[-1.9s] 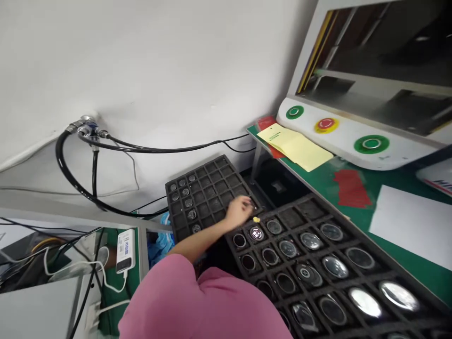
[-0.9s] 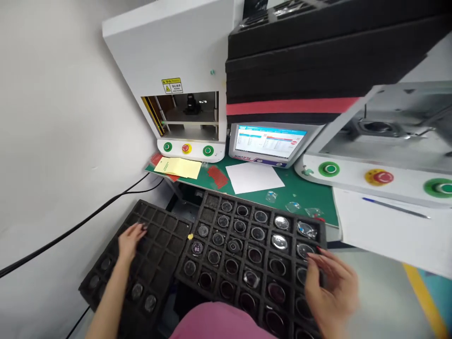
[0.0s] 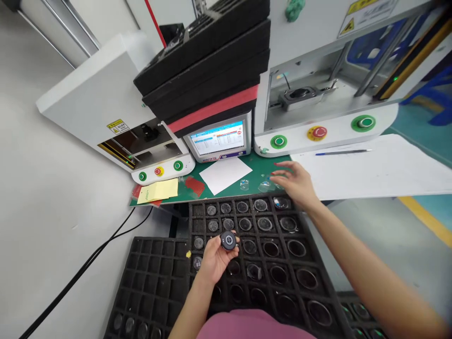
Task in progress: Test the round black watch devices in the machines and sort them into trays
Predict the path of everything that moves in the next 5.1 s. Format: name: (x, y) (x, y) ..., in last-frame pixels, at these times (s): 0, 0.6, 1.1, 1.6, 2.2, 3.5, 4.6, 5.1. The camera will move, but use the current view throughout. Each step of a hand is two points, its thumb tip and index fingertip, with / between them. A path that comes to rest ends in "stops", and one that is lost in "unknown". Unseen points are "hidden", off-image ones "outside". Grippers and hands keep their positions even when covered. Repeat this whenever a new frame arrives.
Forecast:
round black watch device: (228, 240) (224, 244) (230, 265) (238, 288) (231, 279) (258, 297) (245, 283) (231, 254)
left hand: (221, 237)/(233, 234) (219, 253)/(224, 231) (233, 278)/(219, 261) (221, 274)/(245, 272) (239, 330)/(235, 243) outside/(247, 257) (257, 312)/(240, 258) (219, 249)/(238, 236)
right hand: (266, 176)/(274, 169) (257, 190)/(263, 179) (240, 251)/(241, 236) (247, 286)/(242, 269) (258, 256)/(269, 244) (268, 271)/(285, 252) (247, 279)/(252, 242) (256, 253)/(258, 228)

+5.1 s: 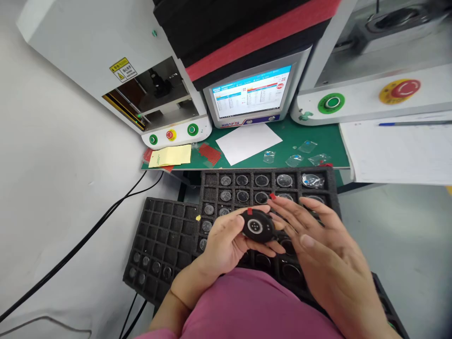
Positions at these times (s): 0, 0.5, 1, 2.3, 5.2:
round black watch device: (257, 226) (256, 232) (266, 240) (259, 244) (238, 240)
round black watch device: (146, 261) (146, 261) (146, 261) (146, 261) (173, 233)
left hand: (245, 220)/(268, 208) (258, 223)/(267, 228) (277, 247)/(284, 242) (248, 223)/(267, 243) (170, 234)/(180, 224)
right hand: (295, 229)/(298, 202) (274, 226)/(279, 206) (276, 231)/(278, 220) (309, 226)/(299, 212) (257, 232)/(276, 227)

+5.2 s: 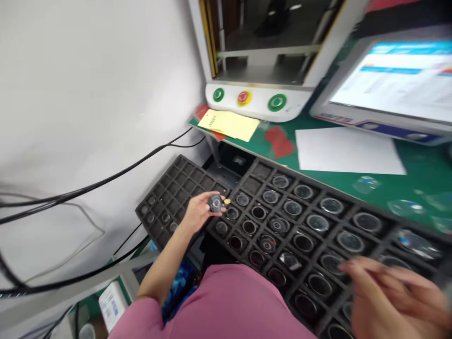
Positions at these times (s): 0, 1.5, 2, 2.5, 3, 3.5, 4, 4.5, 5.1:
round black watch device: (215, 202) (324, 240) (366, 279) (387, 293) (384, 272) (413, 301) (415, 302) (415, 300) (398, 284)
left hand: (210, 201)/(216, 194) (315, 245)/(323, 221) (351, 319)/(365, 247) (347, 270)/(349, 247) (366, 305)/(390, 250) (390, 332)/(437, 276) (388, 325)/outside (379, 315)/(450, 294) (377, 321)/(434, 271)
right hand: (346, 266)/(382, 276) (386, 161)/(415, 154) (409, 285)/outside (397, 285)/(445, 255) (407, 265)/(405, 242) (403, 306)/(442, 288) (391, 309)/(429, 282) (415, 310)/(429, 282) (414, 291)/(387, 241)

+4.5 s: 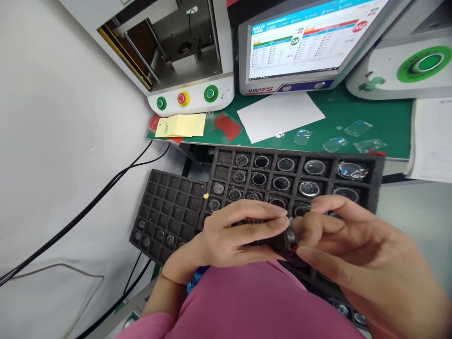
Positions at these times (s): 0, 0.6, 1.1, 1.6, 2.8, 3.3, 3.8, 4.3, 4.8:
round black watch device: (285, 240) (279, 231) (285, 236) (280, 239) (290, 292) (278, 300) (284, 276) (311, 287) (305, 259)
left hand: (289, 259)/(302, 225) (287, 264)/(292, 212) (272, 208)/(288, 225) (281, 222)/(287, 227) (268, 261)/(296, 293) outside/(286, 320) (268, 249)/(290, 289) (292, 254)/(323, 297) (285, 227)/(323, 273)
right hand: (283, 248)/(308, 218) (290, 232)/(288, 194) (293, 261)/(339, 236) (282, 261)/(297, 231) (303, 321)/(335, 286) unknown

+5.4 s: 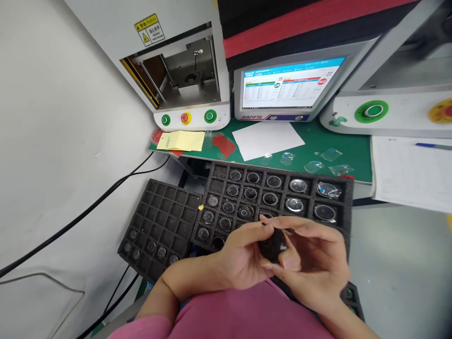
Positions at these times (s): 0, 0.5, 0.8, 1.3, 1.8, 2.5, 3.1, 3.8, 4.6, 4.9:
round black watch device: (273, 244) (282, 259) (308, 247) (290, 239) (280, 226) (278, 225) (275, 224) (272, 226) stops
round black watch device: (246, 213) (246, 213) (246, 213) (251, 215) (266, 223) (274, 227) (228, 201) (212, 194) (214, 183) (216, 183)
left hand: (272, 224)/(283, 258) (276, 244)/(286, 267) (246, 223)/(244, 211) (258, 221)/(255, 206) (258, 221)/(269, 207) (258, 212)/(280, 226) (232, 198)/(224, 205) (212, 190)/(209, 194) (215, 184)/(216, 182) (216, 189)/(219, 189)
right hand: (265, 258)/(300, 236) (278, 267)/(313, 251) (299, 253)/(334, 246) (281, 239)/(285, 230) (274, 228)/(275, 217) (294, 236)/(291, 220) (274, 225)/(278, 217) (271, 230)/(269, 220) stops

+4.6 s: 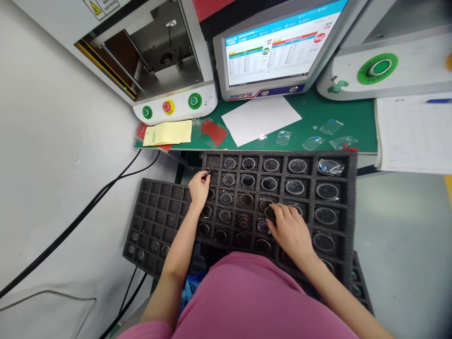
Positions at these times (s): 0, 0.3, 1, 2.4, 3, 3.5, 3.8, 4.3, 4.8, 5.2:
round black watch device: (271, 213) (271, 213) (272, 213) (288, 215) (289, 214) (290, 218) (287, 223) (284, 219) stops
round black watch device: (208, 176) (210, 176) (211, 177) (189, 179) (172, 209) stops
left hand: (209, 177)/(210, 174) (210, 181)/(213, 182) (211, 183)/(213, 173) (193, 182)/(186, 175) (175, 210)/(170, 206) (188, 208)/(188, 202) (248, 233)/(250, 222) (244, 228)/(247, 223) (241, 228)/(245, 220) (240, 227)/(245, 219)
right hand: (270, 216)/(268, 206) (270, 215)/(268, 206) (270, 215)/(268, 206) (276, 214)/(287, 205) (276, 215)/(286, 205) (278, 218)/(289, 209) (273, 222)/(284, 209) (272, 220)/(281, 209) stops

